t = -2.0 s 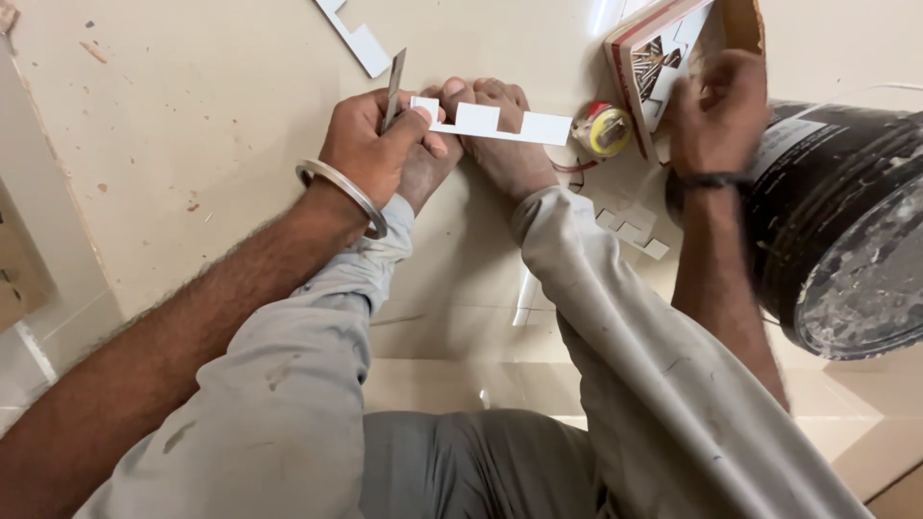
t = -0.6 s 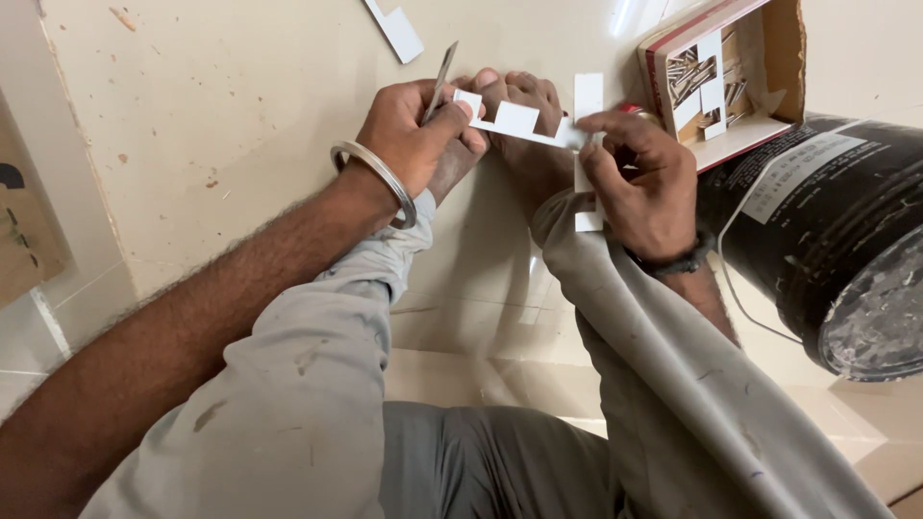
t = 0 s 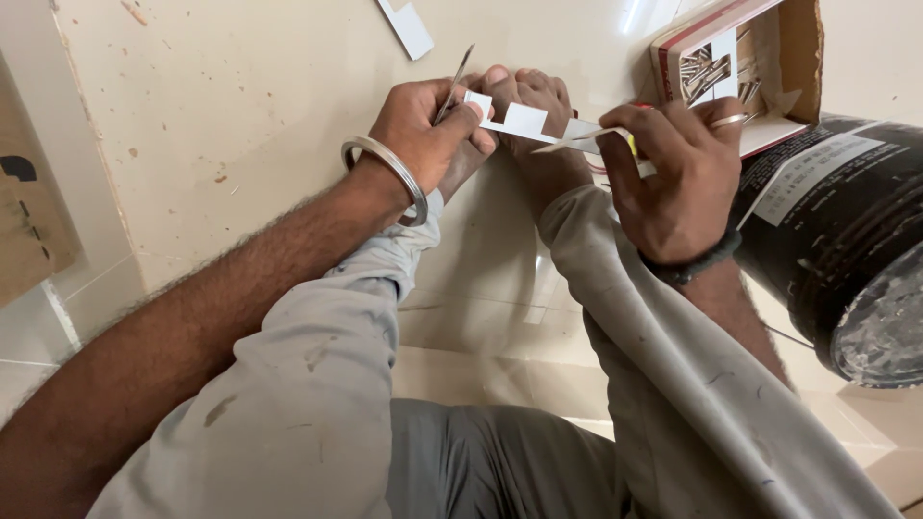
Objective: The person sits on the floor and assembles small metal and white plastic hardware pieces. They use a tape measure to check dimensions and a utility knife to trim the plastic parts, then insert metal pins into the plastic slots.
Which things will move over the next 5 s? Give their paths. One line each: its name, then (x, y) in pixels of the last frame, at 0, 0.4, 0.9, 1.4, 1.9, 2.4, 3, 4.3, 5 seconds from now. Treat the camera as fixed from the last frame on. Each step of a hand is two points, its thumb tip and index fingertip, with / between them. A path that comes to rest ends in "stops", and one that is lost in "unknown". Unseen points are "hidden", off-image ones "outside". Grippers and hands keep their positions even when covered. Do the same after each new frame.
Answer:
stack of white notched strips: (531, 127) (536, 131) (537, 133) (535, 133) (534, 135) (533, 139) (519, 116) (530, 119) (556, 100)
bunch of white strips with grey backs: (454, 84) (461, 90) (461, 91) (458, 85) (459, 90) (464, 95) (430, 83) (426, 90) (457, 188)
white notched strip: (584, 140) (555, 129) (538, 126) (535, 130) (534, 135) (532, 139) hidden hidden hidden
white notched strip: (724, 65) (724, 65) (724, 65) (724, 65) (724, 65) (724, 65) (724, 65) (697, 51) (657, 74)
left hand: (476, 107)/(485, 118) (481, 113)/(492, 120) (488, 118)/(491, 149) (490, 100)/(507, 113) (489, 100)/(504, 127) (491, 111)/(501, 137) (459, 100)/(465, 116) (455, 105)/(467, 116) (456, 136)/(496, 105)
right hand: (607, 136)/(614, 129) (569, 155)/(581, 117) (565, 162)/(558, 106) (570, 167)/(551, 108) (554, 167)/(550, 115) (549, 164)/(543, 119) (581, 144)/(592, 108) (713, 91)/(719, 86) (676, 100)/(667, 80)

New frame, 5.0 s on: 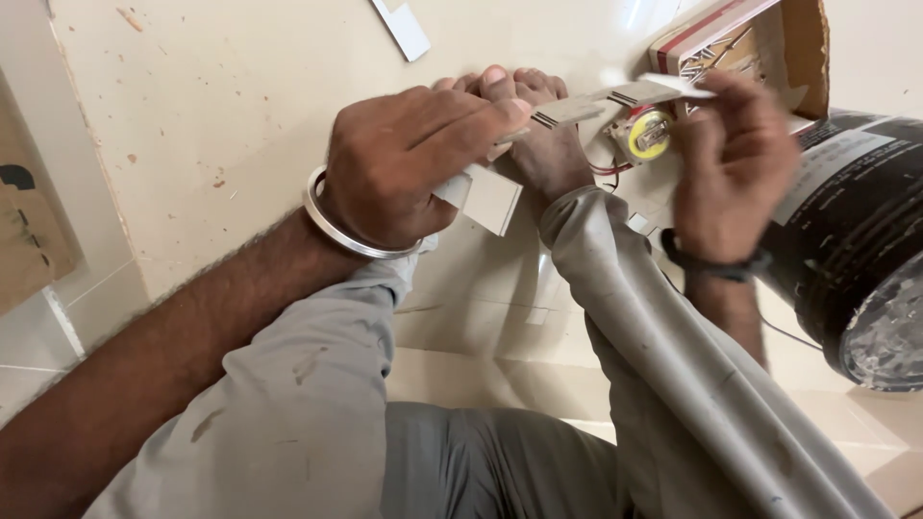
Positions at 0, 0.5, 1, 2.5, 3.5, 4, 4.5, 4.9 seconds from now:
stack of white notched strips: (574, 110) (576, 101) (548, 103) (556, 152) (553, 151) (551, 152) (552, 158) (536, 78)
bunch of white strips with grey backs: (473, 193) (471, 176) (431, 79) (466, 110) (466, 115) (471, 119) (475, 128) (426, 70)
white notched strip: (678, 87) (586, 158) (605, 130) (560, 154) (555, 150) (554, 151) hidden hidden
left hand: (475, 142)/(515, 113) (469, 123)/(508, 96) (471, 91)/(485, 103) (496, 125)/(515, 146) (496, 130)/(518, 146) (502, 133)/(512, 147) (495, 147)/(491, 170) (456, 81)/(459, 84)
right hand: (700, 112)/(691, 92) (600, 174)/(605, 161) (613, 152)/(628, 144) (563, 178)/(570, 132) (561, 174)/(569, 133) (566, 171)/(567, 136) (569, 178)/(573, 136) (687, 153)/(689, 140)

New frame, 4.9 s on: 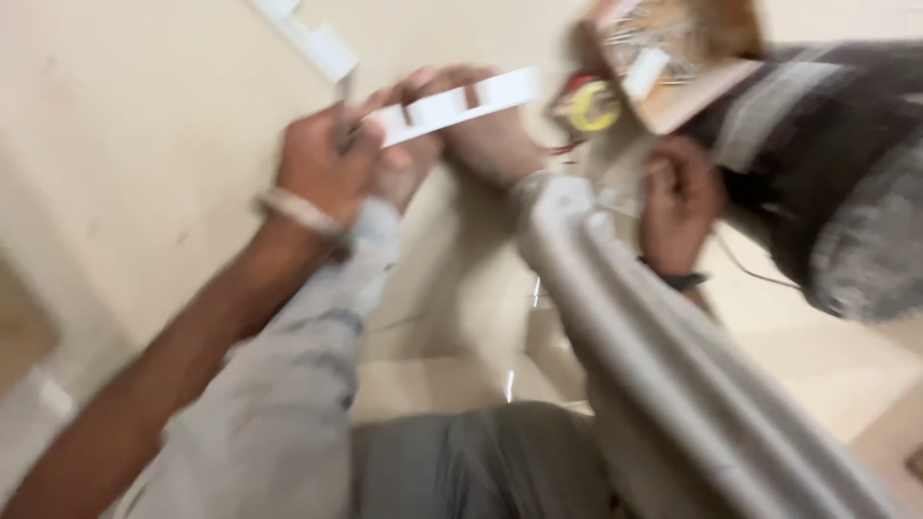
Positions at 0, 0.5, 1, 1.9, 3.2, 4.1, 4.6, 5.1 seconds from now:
stack of white notched strips: (450, 107) (417, 113) (474, 126) (459, 161) (463, 164) (464, 174) stops
bunch of white strips with grey backs: (343, 118) (301, 114) (361, 229) (349, 144) (364, 147) (375, 155) (380, 146) (379, 148)
white notched strip: hidden (591, 195) (582, 201) (468, 161) (463, 170) stops
left hand: (373, 124)/(380, 124) (343, 114)/(352, 137) (359, 174)/(382, 142) (391, 159)/(405, 172) (398, 163)/(426, 167) (403, 170)/(430, 164) (407, 161)/(435, 156) (411, 157)/(430, 141)
right hand: (617, 150)/(618, 137) (380, 102)/(370, 74) (388, 108)/(380, 87) (509, 168)/(503, 141) (494, 182)/(483, 151) (489, 189)/(483, 153) (483, 195)/(462, 143) (479, 195)/(462, 149)

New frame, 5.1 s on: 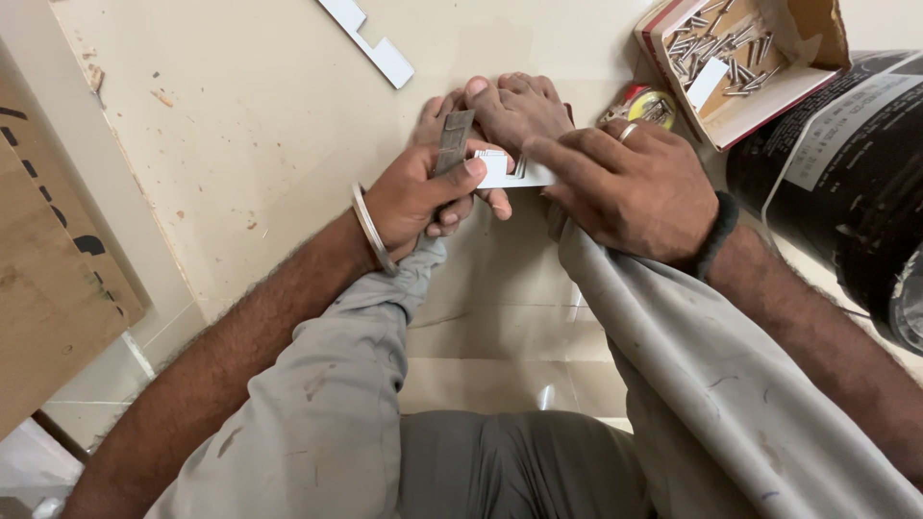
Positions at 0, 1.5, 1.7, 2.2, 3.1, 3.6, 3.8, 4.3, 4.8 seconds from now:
stack of white notched strips: (537, 170) (528, 150) (528, 151) (530, 150) (541, 165) (541, 163) (537, 163) (536, 167) (529, 176)
bunch of white strips with grey backs: (451, 148) (429, 148) (427, 146) (427, 143) (463, 174) (469, 173) stops
left hand: (483, 157)/(501, 137) (452, 147)/(485, 148) (447, 144)/(485, 149) (445, 137)/(486, 147) (489, 186)/(503, 169) (487, 181)/(499, 171) (486, 176)/(497, 168) (484, 175)/(498, 172) (469, 192)/(492, 169)
right hand: (552, 190)/(534, 146) (579, 165)/(576, 103) (574, 168)/(572, 110) (581, 161)/(572, 124) (580, 154)/(582, 156) (587, 148)/(581, 153) (583, 150)/(580, 152) (582, 154)/(578, 157) (543, 177)/(553, 143)

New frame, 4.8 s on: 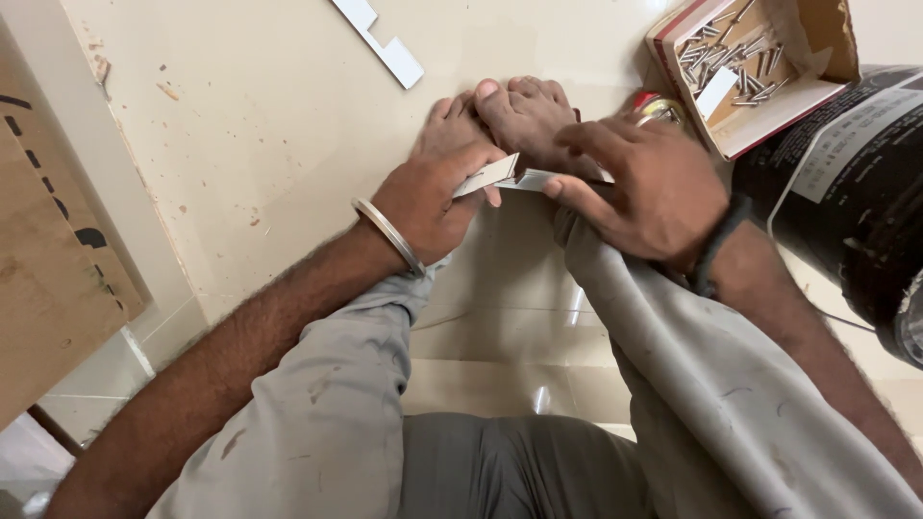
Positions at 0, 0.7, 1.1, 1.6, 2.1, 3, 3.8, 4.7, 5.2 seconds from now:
stack of white notched strips: (539, 182) (566, 137) (635, 96) (651, 104) (651, 102) (661, 90) (622, 76) (553, 97) (529, 76)
bunch of white strips with grey backs: (483, 177) (443, 94) (494, 16) (557, 27) (551, 20) outside (505, 67) (496, 22) (477, 23)
left hand: (477, 193)/(502, 172) (454, 116)/(465, 101) (543, 64)/(546, 22) (599, 70)/(587, 14) (602, 67)/(598, 10) (539, 18)/outside (514, 41)/(523, 31) (508, 39)/(496, 0) (505, 33)/outside
right hand: (554, 183)/(565, 151) (577, 137)/(580, 168) (636, 86)/(634, 155) (640, 104)/(641, 171) (639, 93)/(640, 160) (641, 74)/(635, 140) (625, 55)/(597, 121) (533, 50)/(525, 65) (528, 87)/(508, 61)

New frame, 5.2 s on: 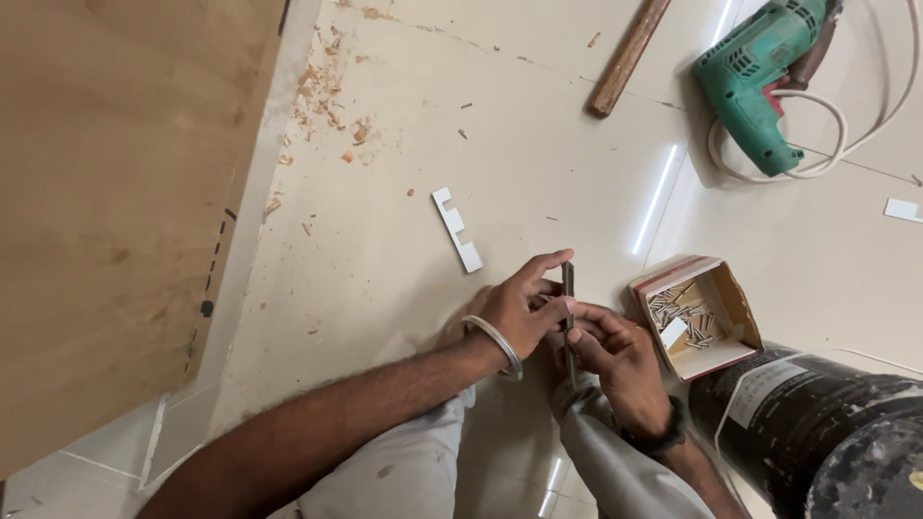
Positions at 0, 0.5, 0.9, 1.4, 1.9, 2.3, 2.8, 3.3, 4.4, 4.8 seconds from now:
stack of white notched strips: (570, 317) (578, 246) (594, 233) (610, 233) stops
bunch of white strips with grey backs: (555, 291) (478, 254) (463, 213) (503, 210) (495, 207) (443, 203) (424, 233) (430, 248) stops
white notched strip: (456, 229) (456, 229) (456, 229) (456, 229) (456, 229) (456, 229) (456, 229) (456, 229) (564, 263) (696, 316)
black bucket lid: (880, 473) (880, 473) (880, 473) (880, 473) (880, 473) outside outside outside (830, 505) (830, 505)
left hand: (572, 303)/(567, 252) (508, 258)/(482, 221) (490, 218)/(451, 221) (499, 225)/(479, 205) (487, 222)/(476, 199) (447, 218)/(431, 199) (427, 247)/(408, 204) (501, 278)/(508, 243) (490, 260)/(478, 248) (560, 298)/(555, 274)
right hand: (574, 336)/(563, 311) (576, 264)/(583, 250) (591, 258)/(617, 217) (627, 377)/(623, 367) (550, 306)/(545, 291) (547, 309)/(544, 291) (554, 299)/(549, 290) (559, 311)/(564, 294) (558, 304)/(577, 292) (562, 281)/(564, 282)

